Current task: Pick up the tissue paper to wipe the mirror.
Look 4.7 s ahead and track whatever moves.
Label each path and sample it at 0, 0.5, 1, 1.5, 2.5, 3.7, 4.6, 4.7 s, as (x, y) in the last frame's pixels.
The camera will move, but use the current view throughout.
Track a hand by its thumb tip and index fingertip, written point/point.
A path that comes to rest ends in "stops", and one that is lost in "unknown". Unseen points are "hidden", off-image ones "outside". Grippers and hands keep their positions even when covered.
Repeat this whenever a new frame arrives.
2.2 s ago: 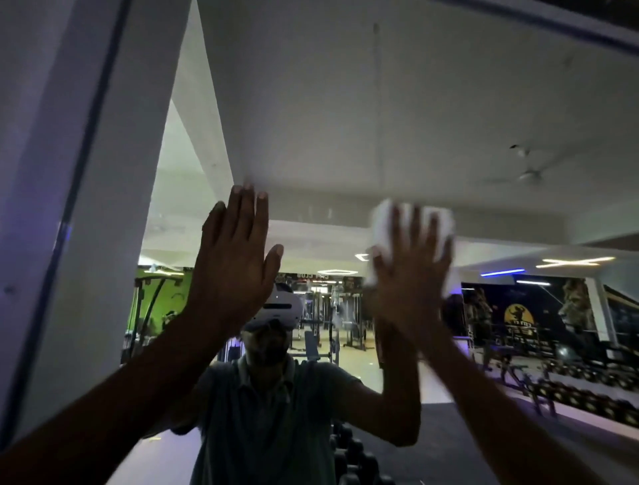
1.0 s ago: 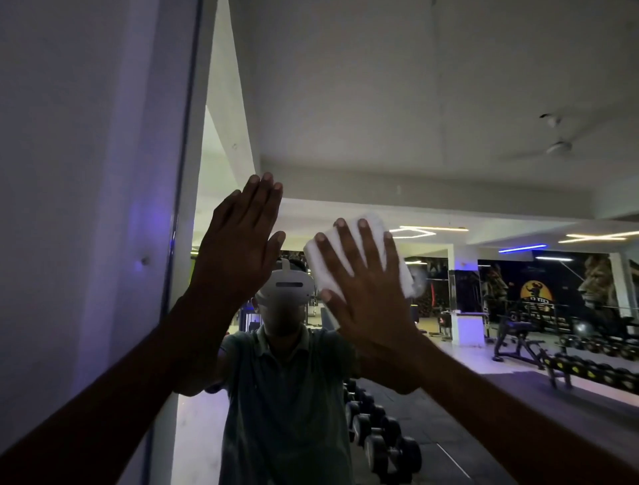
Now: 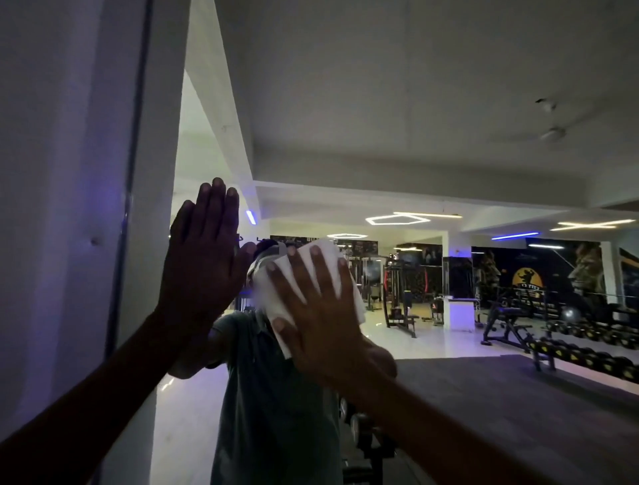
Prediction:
white folded tissue paper: (310, 292) (322, 310) (308, 315) (347, 312) (424, 299) (523, 391) (411, 289) (414, 299)
left hand: (251, 236)/(227, 190) (246, 238)/(225, 190) (246, 239)/(227, 191) (252, 264)/(233, 216) (250, 277)/(233, 229) (334, 381)/(328, 334) (230, 343)/(221, 296) (229, 342)/(220, 296)
right hand: (277, 312)/(275, 264) (292, 332)/(294, 282) (289, 337)/(283, 290) (330, 327)/(330, 280) (404, 299)/(425, 263) (508, 378)/(540, 359) (390, 289)/(409, 252) (389, 288)/(427, 263)

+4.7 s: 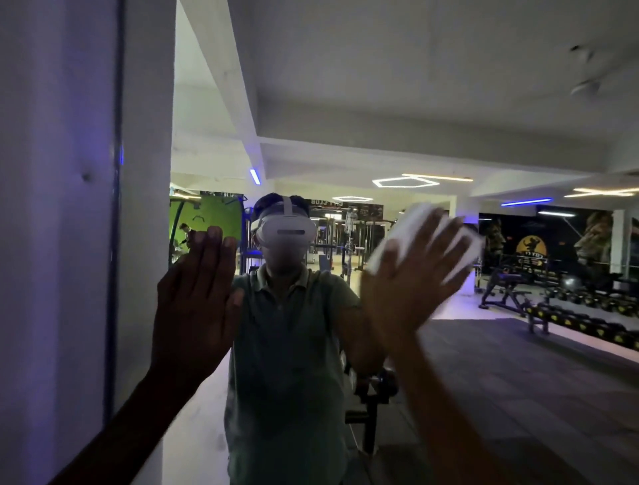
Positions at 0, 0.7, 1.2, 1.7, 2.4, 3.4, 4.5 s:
white folded tissue paper: (424, 250) (314, 246) (308, 194) (310, 200) (381, 262) (437, 360) (378, 285)
left hand: (232, 287)/(222, 240) (230, 292)/(222, 245) (217, 181)/(207, 135) (217, 178)/(201, 126) (210, 256)/(196, 207) (267, 337)/(252, 291) (184, 312)/(162, 266)
right hand: (399, 237)/(442, 213) (272, 264)/(284, 213) (264, 216)/(267, 161) (272, 222)/(275, 167) (356, 261)/(384, 224) (409, 367)/(434, 323) (345, 276)/(381, 242)

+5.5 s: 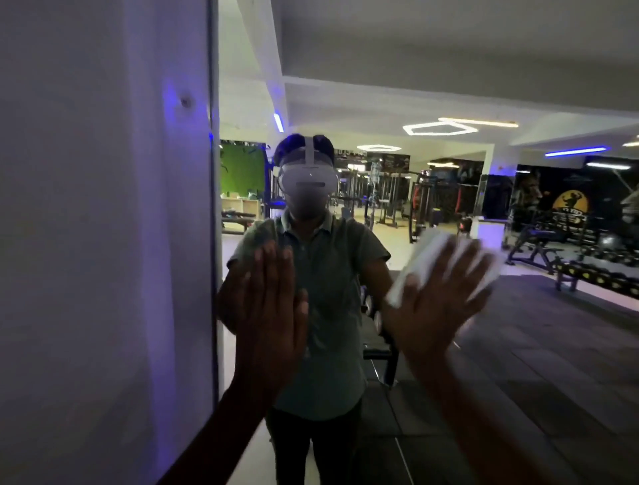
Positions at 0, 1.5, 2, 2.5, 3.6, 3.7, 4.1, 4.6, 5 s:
white folded tissue paper: (444, 274) (616, 378) (598, 391) (539, 345) (473, 348) (446, 360) (586, 370) outside outside
left hand: (298, 292)/(280, 251) (458, 360)/(441, 318) (447, 366)/(446, 325) (399, 373)/(367, 323) (372, 373)/(363, 324) (392, 363)/(389, 313) (485, 369)/(478, 319) outside outside
right hand: (420, 266)/(461, 238) (614, 376)/outside (602, 382)/(622, 391) (512, 343)/(554, 323) (458, 345)/(485, 321) (421, 368)/(439, 329) (577, 368)/(618, 355) outside outside

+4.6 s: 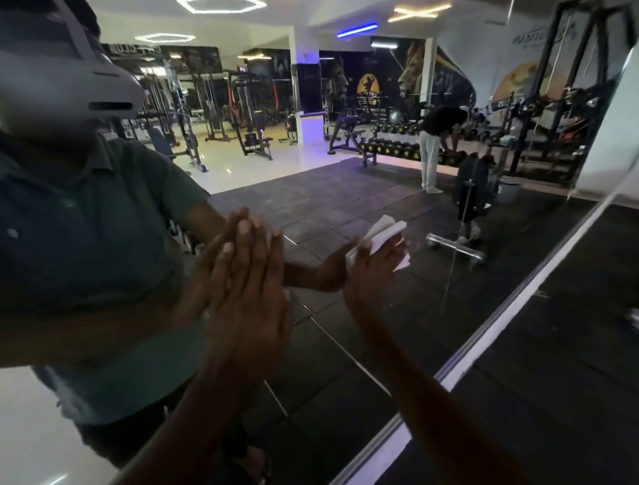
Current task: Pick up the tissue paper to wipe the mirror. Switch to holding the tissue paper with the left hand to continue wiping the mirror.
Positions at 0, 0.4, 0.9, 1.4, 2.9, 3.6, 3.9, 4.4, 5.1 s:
white folded tissue paper: (379, 247) (430, 225) (383, 214) (299, 178) hidden hidden hidden hidden hidden
left hand: (280, 281)/(266, 224) (301, 256)/(292, 209) (263, 265)/(248, 208) (6, 289)/outside unknown
right hand: (375, 240)/(399, 235) (430, 215)/(443, 219) (380, 206)/(402, 197) (273, 174)/(304, 129) unknown

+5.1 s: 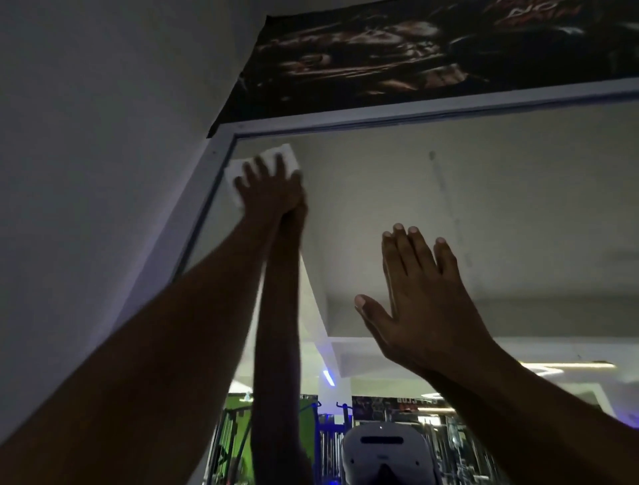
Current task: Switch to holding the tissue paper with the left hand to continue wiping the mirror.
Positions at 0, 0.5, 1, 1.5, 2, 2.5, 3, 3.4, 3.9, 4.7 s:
white folded tissue paper: (263, 176) (327, 199) (292, 227) (326, 255) (434, 261) (446, 286) (260, 280) (333, 297) (532, 345) (433, 407)
left hand: (301, 172)/(284, 151) (334, 212)/(339, 185) (310, 232)/(310, 191) (340, 270)/(344, 234) (457, 272)/(462, 226) (476, 302)/(468, 252) (299, 268)/(278, 238) (368, 326)/(363, 275) (599, 389)/(604, 331) (476, 457)/(492, 386)
right hand: (361, 294)/(388, 236) (363, 294)/(389, 234) (371, 307)/(396, 246) (442, 403)/(478, 319) (460, 415)/(499, 330) (453, 416)/(497, 331) (482, 451)/(526, 358) outside/(583, 405) outside/(619, 462) outside/(618, 462)

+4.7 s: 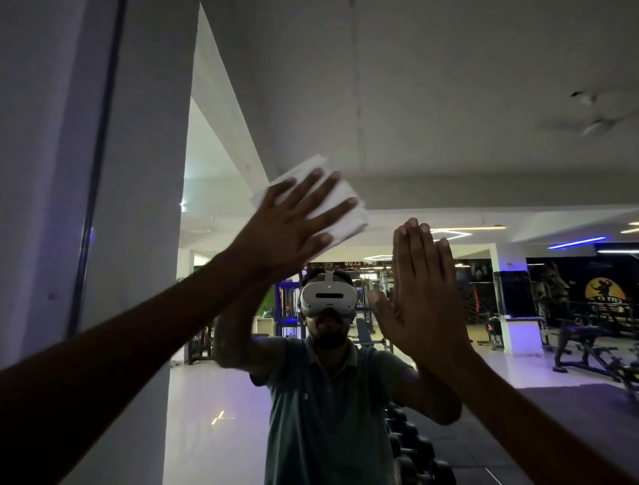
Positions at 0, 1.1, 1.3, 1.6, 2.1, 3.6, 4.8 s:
white folded tissue paper: (310, 208) (263, 232) (138, 212) (211, 242) (128, 273) (201, 194) (312, 204)
left hand: (330, 231)/(349, 195) (295, 252)/(301, 211) (164, 210)/(145, 169) (232, 249)/(235, 212) (156, 272)/(133, 232) (203, 134)/(203, 104) (351, 222)/(344, 180)
right hand: (374, 283)/(407, 230) (320, 278)/(355, 219) (304, 287)/(335, 227) (303, 287)/(334, 227) (292, 325)/(321, 266) (356, 328)/(387, 275) (371, 287)/(406, 233)

